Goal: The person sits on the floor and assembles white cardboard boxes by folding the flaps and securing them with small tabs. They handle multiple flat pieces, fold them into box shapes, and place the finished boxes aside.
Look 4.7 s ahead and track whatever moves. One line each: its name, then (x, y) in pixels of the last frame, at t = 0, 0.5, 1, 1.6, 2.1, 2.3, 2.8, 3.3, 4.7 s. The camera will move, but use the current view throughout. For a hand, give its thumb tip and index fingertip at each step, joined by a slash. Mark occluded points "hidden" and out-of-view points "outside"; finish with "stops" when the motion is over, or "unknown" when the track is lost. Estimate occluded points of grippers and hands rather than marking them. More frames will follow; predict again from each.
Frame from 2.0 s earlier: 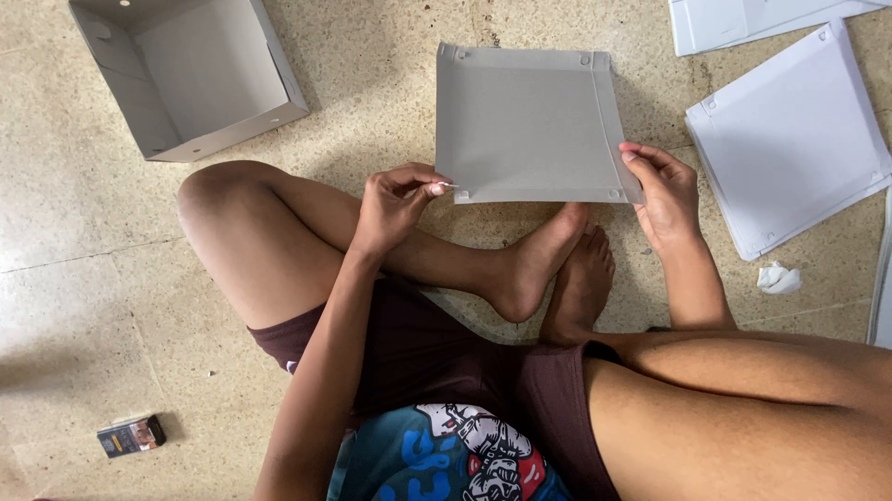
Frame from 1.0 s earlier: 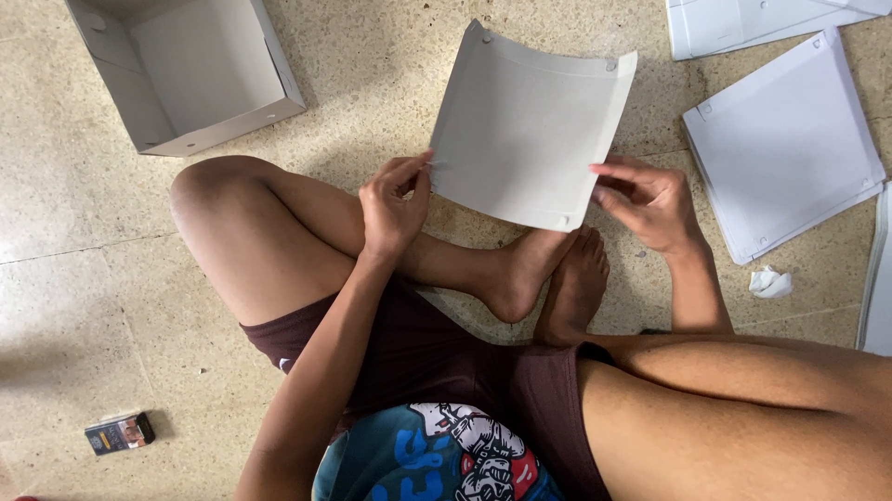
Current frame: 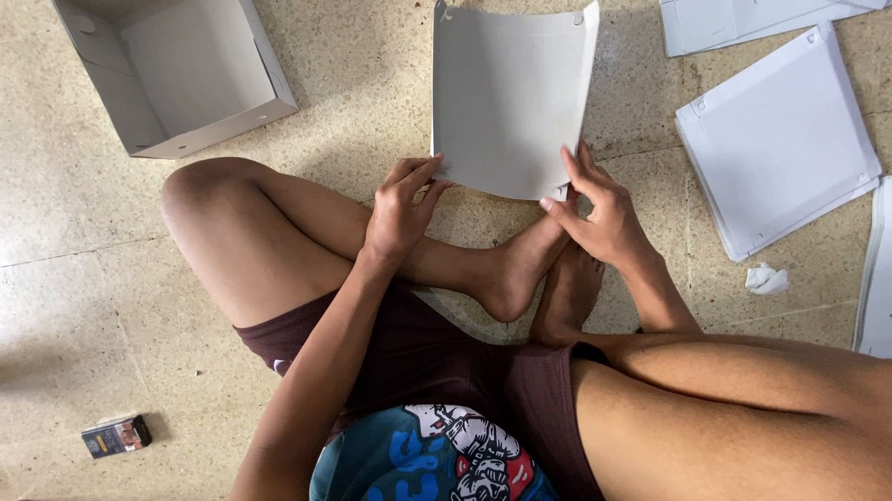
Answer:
shallow white cardboard lid: (510, 100) (509, 92) (503, 99) (500, 90) (488, 91) (474, 98) (442, 104) (409, 114) (412, 108)
left hand: (448, 180)/(441, 154) (432, 161)/(431, 154) (430, 165)/(419, 155) (430, 160)/(422, 150) (445, 181)/(433, 159) (454, 203)/(451, 186) (481, 207)/(468, 206) (483, 192)/(486, 173) (475, 179)/(480, 170)
right hand: (546, 203)/(561, 148) (559, 185)/(581, 135) (554, 209)/(561, 145) (573, 161)/(570, 144) (562, 163)/(570, 132) (558, 155)/(555, 130) (523, 143)/(552, 108) (487, 182)/(485, 178) (493, 179)/(492, 175)

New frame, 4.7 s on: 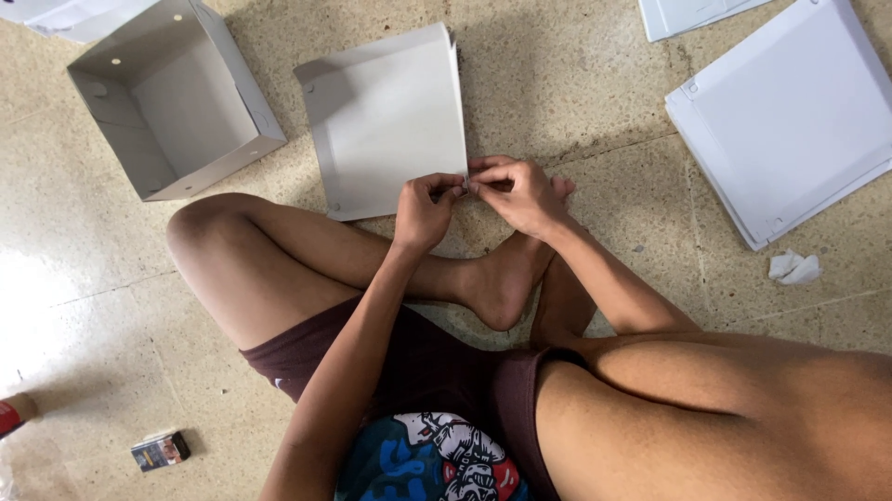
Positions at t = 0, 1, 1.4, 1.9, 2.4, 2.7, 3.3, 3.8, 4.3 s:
shallow white cardboard lid: (387, 125) (424, 156) (431, 161) (436, 163) (434, 167) (438, 160) (428, 98) (440, 95) (434, 102)
left hand: (458, 187)/(464, 178) (523, 100)/(511, 98) (507, 130)/(514, 118) (504, 125)/(516, 132) (502, 125)/(505, 118) (522, 130)/(529, 123) (451, 186)/(447, 155) (405, 194)/(405, 200) (387, 199)/(383, 158)
right hand: (473, 186)/(473, 181) (507, 157)/(519, 119) (521, 142)/(523, 128) (527, 129)/(524, 129) (520, 145)/(510, 125) (534, 138)/(541, 109) (512, 167)/(516, 157) (515, 166)/(520, 160) (509, 175)/(520, 126)

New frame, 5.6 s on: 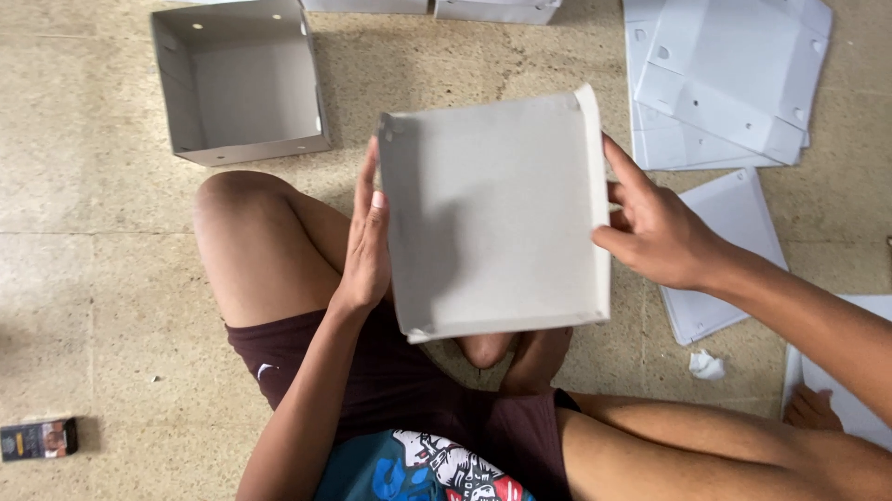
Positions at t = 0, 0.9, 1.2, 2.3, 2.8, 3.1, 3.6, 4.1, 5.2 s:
shallow white cardboard lid: (495, 216) (514, 247) (512, 247) (525, 123) (439, 172) (444, 169) (446, 175) stops
left hand: (374, 191)/(370, 139) (414, 215)/(417, 168) (412, 196)/(422, 168) (535, 247)/(545, 197) (501, 230)/(504, 211) (506, 231)/(513, 214) stops
right hand: (604, 245)/(594, 130) (607, 197)/(596, 174) (609, 187)/(593, 175) (568, 194)/(571, 203) (497, 220)/(503, 219) (517, 218)/(514, 221) (516, 226)/(513, 228) stops

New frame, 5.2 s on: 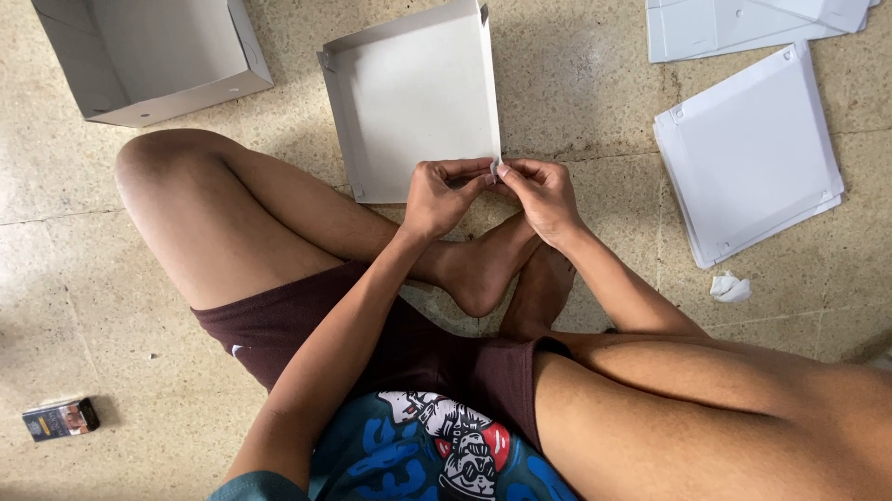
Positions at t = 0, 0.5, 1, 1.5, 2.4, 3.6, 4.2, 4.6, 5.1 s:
shallow white cardboard lid: (413, 106) (411, 107) (408, 107) (407, 110) (429, 149) (443, 146) (443, 143) (440, 156) (445, 105)
left hand: (489, 176)/(493, 157) (484, 175)/(489, 159) (489, 175)/(486, 157) (488, 169)/(490, 158) (544, 129)/(527, 127) (520, 132)/(529, 124) (526, 130)/(531, 118) (528, 149)/(538, 146) (506, 184)/(492, 184)
right hand: (499, 163)/(496, 163) (497, 167)/(495, 166) (493, 179)/(493, 173) (498, 175)/(490, 163) (508, 167)/(521, 129) (532, 136)/(536, 134) (532, 146)/(534, 129) (543, 153)/(555, 124) (512, 197)/(508, 180)

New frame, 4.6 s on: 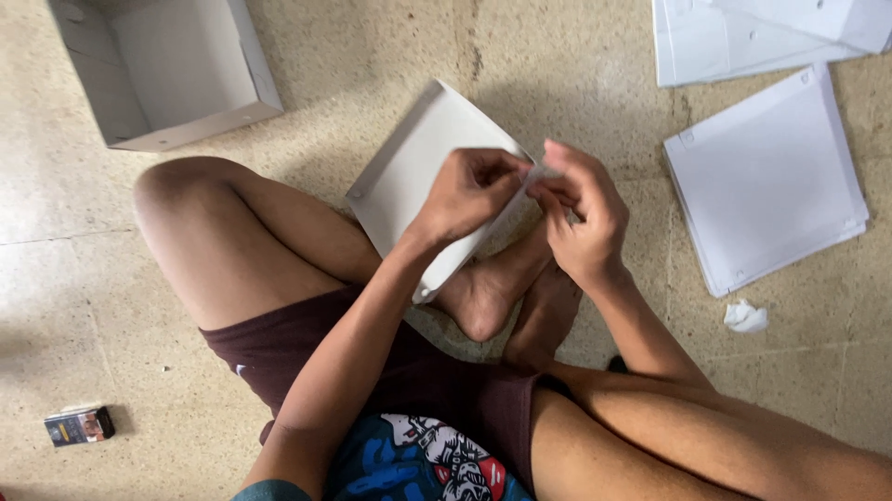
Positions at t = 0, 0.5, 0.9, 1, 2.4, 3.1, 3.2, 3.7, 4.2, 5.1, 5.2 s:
shallow white cardboard lid: (436, 184) (448, 127) (444, 114) (443, 113) (449, 113) (451, 108) (452, 109) (439, 98) (439, 154) (421, 132) (423, 130)
left hand: (526, 177)/(536, 173) (510, 204)/(498, 204) (415, 202)/(417, 161) (368, 195)/(373, 170) (387, 198)/(346, 122) (391, 181)/(367, 136) (395, 182)/(368, 134) (391, 167)/(367, 112) (452, 220)/(441, 223) (495, 183)/(501, 164) (503, 185)/(506, 167)
right hand: (539, 182)/(550, 154) (515, 219)/(510, 203) (497, 203)/(496, 199) (498, 203)/(499, 198) (502, 202)/(536, 146) (497, 206)/(512, 160) (500, 210)/(504, 171) (517, 193)/(524, 169) (535, 157)/(541, 138) (513, 181)/(508, 167) (514, 183)/(509, 166)

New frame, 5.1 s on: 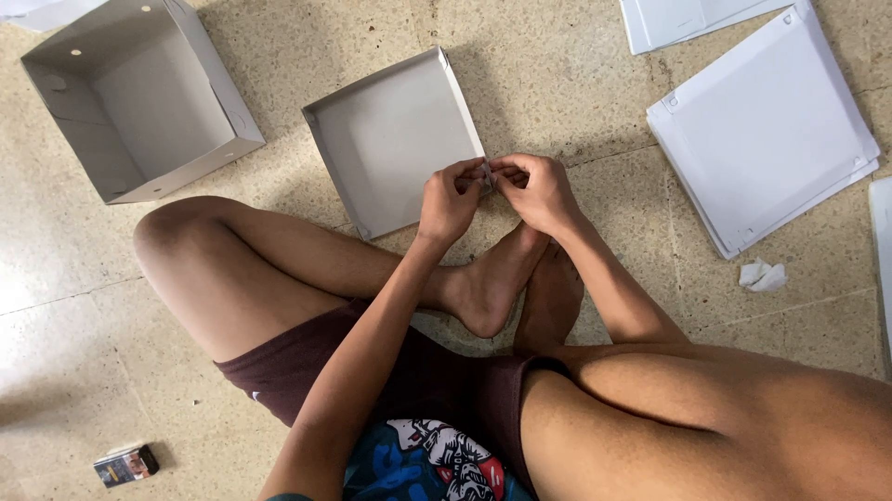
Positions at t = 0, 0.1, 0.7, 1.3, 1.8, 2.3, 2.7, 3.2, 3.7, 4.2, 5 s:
shallow white cardboard lid: (397, 143) (397, 141) (391, 145) (392, 142) (395, 143) (394, 133) (408, 133) (464, 106) (591, 67) outside (365, 19)
deep open cardboard box: (144, 100) (144, 100) (144, 100) (144, 100) (144, 100) (144, 100) (144, 100) (144, 100) (287, 86) (385, 80) (405, 87)
left hand: (478, 182)/(482, 161) (485, 183)/(486, 164) (480, 188)/(479, 170) (476, 185)/(480, 181) (477, 198)/(481, 185) (416, 230)/(332, 165) (399, 223)/(348, 163) (301, 148)/(241, 128) (371, 170)/(378, 163) (380, 173)/(280, 133) (353, 157)/(310, 123)
right hand: (495, 177)/(488, 164) (496, 179)/(488, 163) (496, 202)/(480, 167) (483, 185)/(484, 180) (480, 203)/(486, 172) (479, 190)/(482, 160) (481, 192)/(483, 172) (558, 151)/(552, 149) (704, 74)/(710, 58) (582, 8)/outside (477, 57)/(466, 21)

